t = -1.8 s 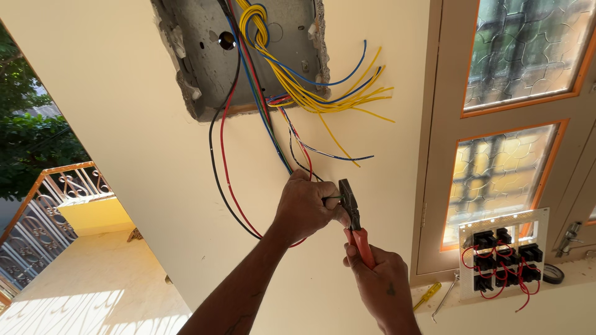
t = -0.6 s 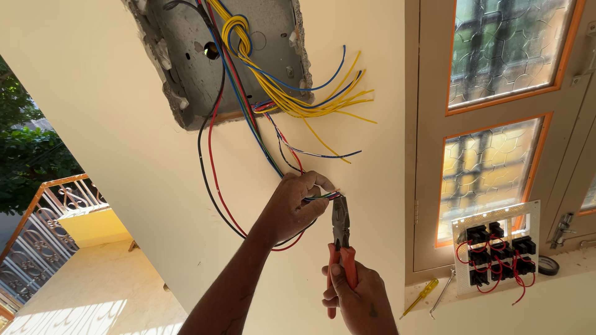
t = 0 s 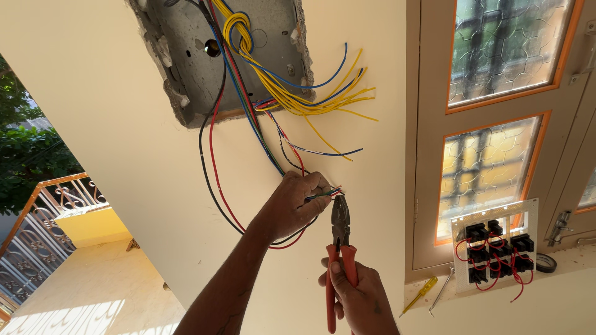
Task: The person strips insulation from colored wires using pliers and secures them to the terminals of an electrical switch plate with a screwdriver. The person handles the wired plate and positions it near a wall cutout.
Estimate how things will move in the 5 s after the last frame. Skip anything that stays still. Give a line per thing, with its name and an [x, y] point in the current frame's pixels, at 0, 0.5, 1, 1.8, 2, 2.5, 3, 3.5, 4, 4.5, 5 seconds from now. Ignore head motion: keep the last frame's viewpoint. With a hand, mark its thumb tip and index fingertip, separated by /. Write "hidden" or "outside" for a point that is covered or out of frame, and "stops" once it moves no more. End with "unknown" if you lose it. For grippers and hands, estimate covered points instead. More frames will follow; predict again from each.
red-handled pliers: [341, 247] [339, 237] [333, 238] [347, 227] [351, 226] [367, 233] [355, 232] [355, 223] [343, 207] [341, 212] [348, 214]
bunch of red, black, blue and green wires: [277, 167] [276, 166] [276, 167] [277, 168] [276, 166] [277, 167] [278, 168] [272, 165] [267, 157] stops
left hand: [328, 203]/[325, 198] [326, 214]/[323, 204] [322, 218]/[321, 207] [333, 219]/[330, 202] [341, 228]/[330, 205] [345, 198]/[323, 189] [326, 191]/[321, 194] [319, 188]/[315, 189] [319, 185]/[309, 192] [321, 184]/[306, 189] [326, 191]/[322, 186]
right hand: [332, 259]/[324, 263] [332, 247]/[327, 270] [328, 253]/[318, 250] [343, 244]/[350, 255] [357, 240]/[364, 248] [358, 241]/[342, 252] [350, 248]/[344, 261] [350, 242]/[346, 234] [343, 229]/[341, 206] [342, 233]/[347, 242] [344, 231]/[358, 240]

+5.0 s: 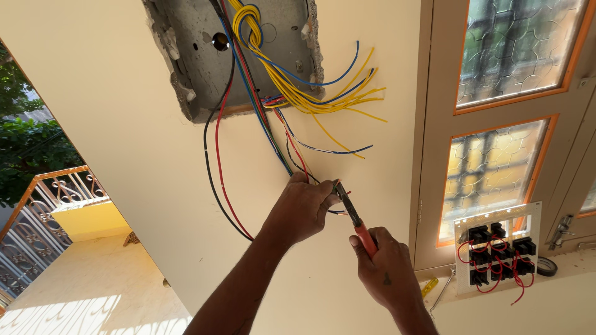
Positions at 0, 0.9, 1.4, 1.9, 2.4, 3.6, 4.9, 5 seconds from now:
red-handled pliers: [357, 221] [375, 235] [352, 245] [351, 245] [343, 236] [355, 226] [421, 313] [430, 316]
bunch of red, black, blue and green wires: [285, 165] [281, 161] [283, 162] [284, 164] [283, 163] [283, 160] [273, 164] [270, 168]
left hand: [338, 199]/[334, 193] [355, 193]/[333, 192] [338, 202]/[332, 195] [331, 205]/[326, 198] [324, 207]/[322, 202] [341, 226]/[333, 200] [356, 193]/[335, 202] [353, 187]/[334, 201]
right hand: [353, 237]/[366, 246] [367, 229]/[343, 241] [344, 256]/[335, 269] [343, 257]/[335, 257] [335, 248]/[336, 273] [352, 242]/[359, 250] [408, 316]/[402, 323] [415, 322]/[414, 320]

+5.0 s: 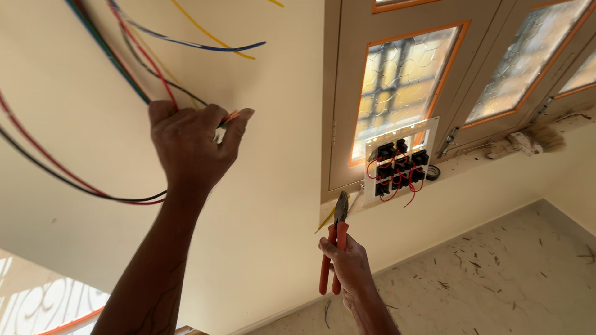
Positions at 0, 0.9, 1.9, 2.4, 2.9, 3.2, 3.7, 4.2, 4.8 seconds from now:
red-handled pliers: [337, 231] [366, 206] [348, 202] [354, 205] stops
yellow tester screwdriver: [327, 220] [348, 188] [324, 234] [326, 234] [391, 166] [424, 148] [464, 156] [453, 206] [468, 215]
white switch plate with red wiring: [399, 161] [399, 161] [399, 161] [399, 161] [399, 161] [399, 161] [404, 161] [415, 181] [390, 219]
bunch of red, black, blue and green wires: [134, 86] [220, 156] stops
left hand: [247, 108]/[223, 127] [346, 198]/[341, 185] [335, 233]/[335, 240] [339, 229]/[330, 235] [395, 167]/[392, 159] [398, 160]/[377, 155] [405, 154]/[370, 156] [413, 165]/[408, 167] [365, 217]/[371, 219]
right hand: [324, 239]/[324, 236] [367, 209]/[359, 214] [346, 208]/[351, 222] [355, 208]/[359, 219] [393, 175]/[389, 157] [418, 153]/[413, 146] [457, 152]/[450, 159] [439, 206]/[437, 213] [441, 217]/[440, 206]

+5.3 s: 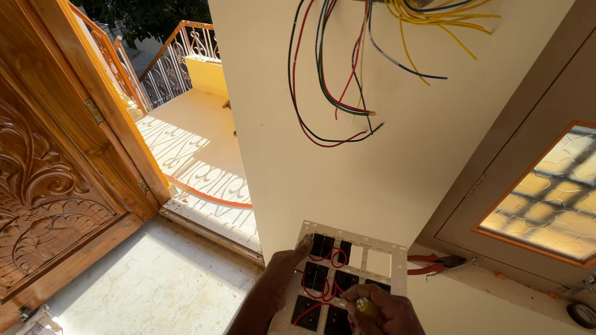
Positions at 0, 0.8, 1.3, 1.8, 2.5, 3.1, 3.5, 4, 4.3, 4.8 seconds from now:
yellow tester screwdriver: [367, 309] [328, 242] [365, 210] [344, 187] [332, 173] [331, 166] [345, 175] [362, 179] [404, 156] [358, 121]
white switch plate with red wiring: [345, 284] [318, 237] [305, 227] [302, 188] [284, 207] [305, 210] [301, 213] [312, 191] [302, 198] [300, 196]
left hand: [306, 240]/[318, 253] [341, 198]/[348, 194] [355, 155]/[362, 167] [278, 187]/[301, 170] [306, 168]/[315, 154] [314, 176]/[312, 168] [316, 181]/[312, 195] [315, 175]/[312, 182] [300, 174]/[302, 187] [302, 181]/[302, 191]
right hand: [352, 306]/[350, 297] [307, 248]/[308, 247] [338, 205]/[337, 206] [314, 174]/[317, 172] [307, 168]/[310, 167] [304, 170]/[308, 168] [317, 175]/[321, 180] [342, 173]/[337, 178] [382, 131]/[380, 135] [345, 116]/[352, 110]

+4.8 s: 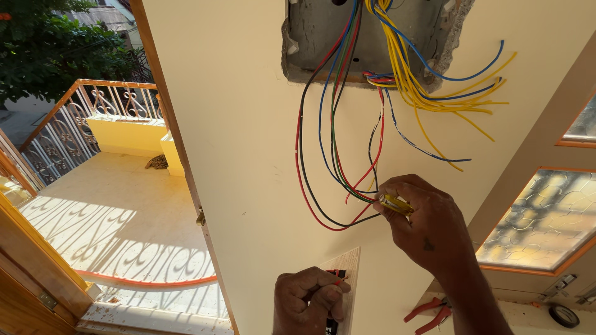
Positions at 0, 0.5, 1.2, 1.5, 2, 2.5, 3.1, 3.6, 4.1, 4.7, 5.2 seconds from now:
yellow tester screwdriver: [397, 205] [416, 228] [420, 206] [423, 215] [436, 257] [430, 293] [424, 260] [369, 209] [380, 239] [364, 279] [386, 279]
white switch plate with red wiring: [340, 300] [332, 291] [335, 288] [336, 288] [335, 294] [332, 296] [329, 296] [336, 293] [320, 285] [321, 283] [326, 292]
bunch of red, black, blue and green wires: [337, 172] [342, 173] [337, 174] [337, 173] [374, 170] [384, 179] [346, 173] [339, 167] [360, 170] [346, 179] [348, 182]
left hand: [341, 282]/[341, 293] [330, 270]/[335, 278] [332, 257]/[342, 261] [334, 257]/[344, 263] [336, 260]/[344, 263] [331, 259]/[340, 261] [327, 257]/[334, 257] [338, 263]/[340, 263] [319, 252]/[323, 252] [346, 234]/[349, 229] [339, 241]/[356, 231]
right hand: [380, 201]/[384, 192] [385, 218]/[387, 210] [390, 201]/[377, 196] [383, 216]/[385, 211] [409, 239]/[423, 234] [390, 267]/[406, 270] [381, 243]/[398, 226] [347, 190]/[351, 176] [368, 210]/[373, 196] [358, 272]/[352, 244] [366, 252]/[367, 237]

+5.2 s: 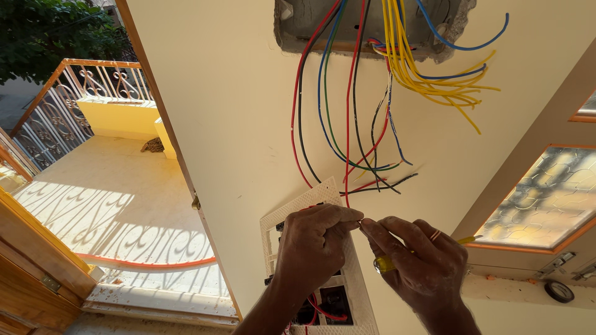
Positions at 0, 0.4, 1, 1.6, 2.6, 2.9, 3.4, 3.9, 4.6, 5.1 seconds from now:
yellow tester screwdriver: [387, 263] [389, 254] [380, 259] [397, 262] [417, 258] [397, 269] [419, 248] [398, 280] [386, 281] [421, 248]
white switch plate with red wiring: [326, 276] [327, 278] [342, 298] [336, 302] [337, 299] [336, 300] [333, 306] [331, 312] [329, 311] [335, 309]
bunch of red, black, blue and green wires: [347, 163] [347, 164] [355, 171] [356, 172] [360, 172] [360, 173] [364, 173] [360, 174] [358, 174] [366, 173]
left hand: [339, 225]/[356, 215] [349, 219]/[356, 218] [346, 228]/[340, 206] [356, 228]/[361, 222] [357, 228]/[364, 228] [360, 232]/[367, 232] [359, 237]/[367, 236] [354, 239]/[363, 236] [352, 239]/[361, 237] [353, 243]/[368, 237]
right hand: [367, 236]/[368, 220] [370, 235]/[369, 218] [359, 238]/[366, 230] [370, 239]/[375, 229] [383, 239]/[382, 224] [376, 244]/[377, 229] [384, 247]/[379, 240] [369, 252]/[376, 243] [367, 249]/[369, 235] [382, 247]/[379, 243]

